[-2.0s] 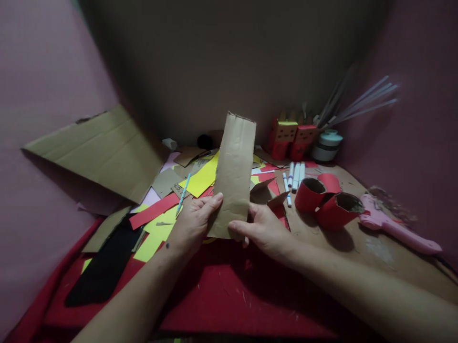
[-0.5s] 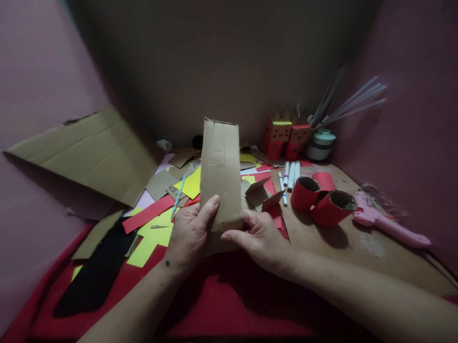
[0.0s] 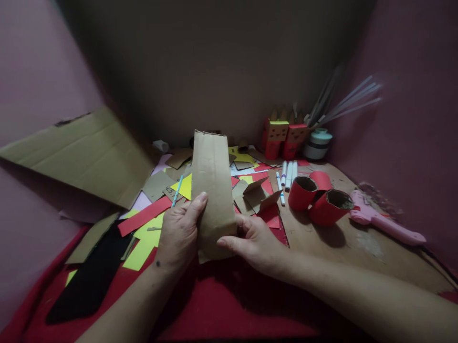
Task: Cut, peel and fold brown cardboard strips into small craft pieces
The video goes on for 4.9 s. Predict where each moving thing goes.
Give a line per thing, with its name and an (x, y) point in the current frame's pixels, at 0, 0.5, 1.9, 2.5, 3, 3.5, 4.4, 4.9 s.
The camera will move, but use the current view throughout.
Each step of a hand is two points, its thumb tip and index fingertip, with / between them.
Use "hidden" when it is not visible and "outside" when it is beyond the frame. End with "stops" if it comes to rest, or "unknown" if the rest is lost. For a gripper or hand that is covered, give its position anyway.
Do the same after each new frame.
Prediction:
long brown cardboard strip: (213, 195) (209, 208) (216, 200) (203, 200) (195, 197) (196, 196) (206, 206) (203, 186)
left hand: (211, 195)/(217, 212) (209, 193)/(214, 203) (213, 195)/(206, 220) (212, 195)/(213, 194) (206, 191)/(206, 189) (206, 192)/(206, 188) (211, 193)/(216, 196) (208, 190)/(212, 197)
right hand: (218, 244)/(212, 233) (214, 252)/(211, 248) (222, 236)/(213, 224) (218, 246)/(212, 248) (228, 220)/(231, 217) (227, 223)/(234, 226) (227, 219)/(236, 224) (231, 213)/(228, 213)

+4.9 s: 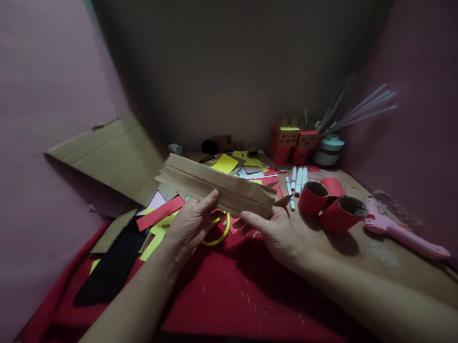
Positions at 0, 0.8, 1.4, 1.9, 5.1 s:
long brown cardboard strip: (217, 187) (213, 191) (201, 189) hidden (240, 200)
short creased cardboard strip: (282, 201) (265, 196) (266, 190) (260, 189) (252, 211)
left hand: (222, 191)/(224, 197) (205, 201)/(214, 191) (201, 199)/(204, 195) unknown
right hand: (243, 213)/(239, 213) (272, 209)/(263, 202) (282, 183)/(293, 186) (279, 187)/(280, 180) (269, 221)/(259, 211)

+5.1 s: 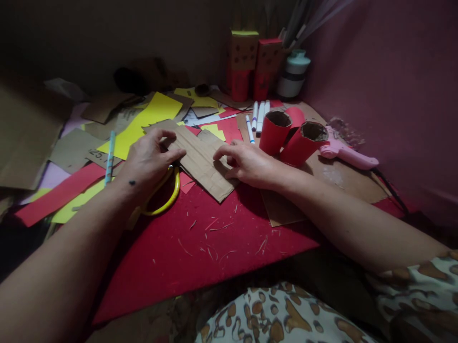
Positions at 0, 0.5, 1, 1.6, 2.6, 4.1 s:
long brown cardboard strip: (185, 152) (183, 152) (181, 153) (180, 152) (180, 151) (167, 138)
short creased cardboard strip: (205, 164) (201, 161) (198, 160) (197, 160) (198, 159) (184, 150)
right hand: (226, 172)/(214, 162) (221, 180)/(211, 186) (226, 184)/(210, 188) (225, 184)/(210, 191) (221, 185)/(212, 193) (195, 174)/(186, 167)

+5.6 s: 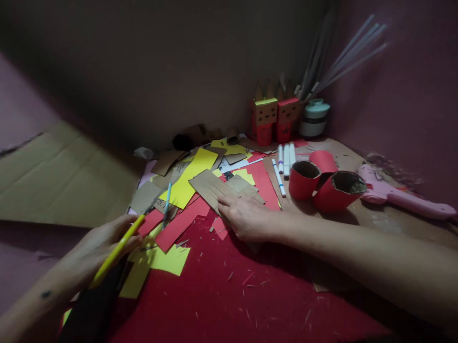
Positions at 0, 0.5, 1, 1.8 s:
short creased cardboard strip: (228, 197) (243, 219) (244, 217) (246, 213)
scissors with yellow and red handles: (130, 233) (156, 232) (180, 230) (184, 231)
right hand: (233, 220)/(223, 218) (226, 200)/(218, 203) (222, 186)/(224, 182) (216, 187)/(219, 182)

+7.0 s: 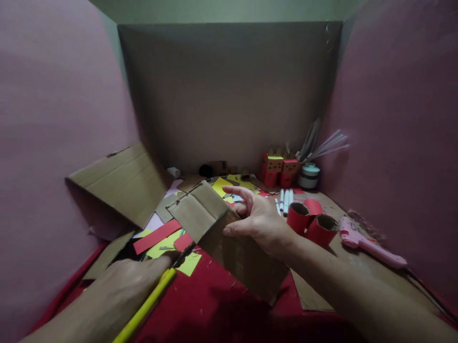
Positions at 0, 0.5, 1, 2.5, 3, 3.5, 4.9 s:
short creased cardboard strip: (243, 255) (248, 247) (245, 248) (230, 212) (236, 211) (236, 214) (239, 219)
scissors with yellow and red handles: hidden hidden hidden (165, 222) (176, 225) (185, 227) (189, 231)
right hand: (223, 232)/(222, 189) (224, 225)/(221, 189) (228, 221)/(227, 188) (243, 227)/(241, 229) (248, 211)/(244, 211) (251, 208)/(243, 210) (251, 217)/(248, 217)

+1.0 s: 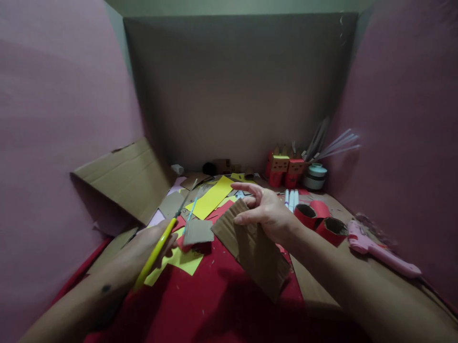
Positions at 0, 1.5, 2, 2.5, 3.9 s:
short creased cardboard strip: (250, 250) (235, 212) (241, 211) (241, 214) (243, 219)
scissors with yellow and red handles: hidden (168, 220) (179, 223) (188, 226) (193, 230)
right hand: (233, 222)/(232, 187) (248, 228)/(246, 230) (253, 211)/(249, 211) (255, 208)/(247, 210) (255, 217)/(253, 218)

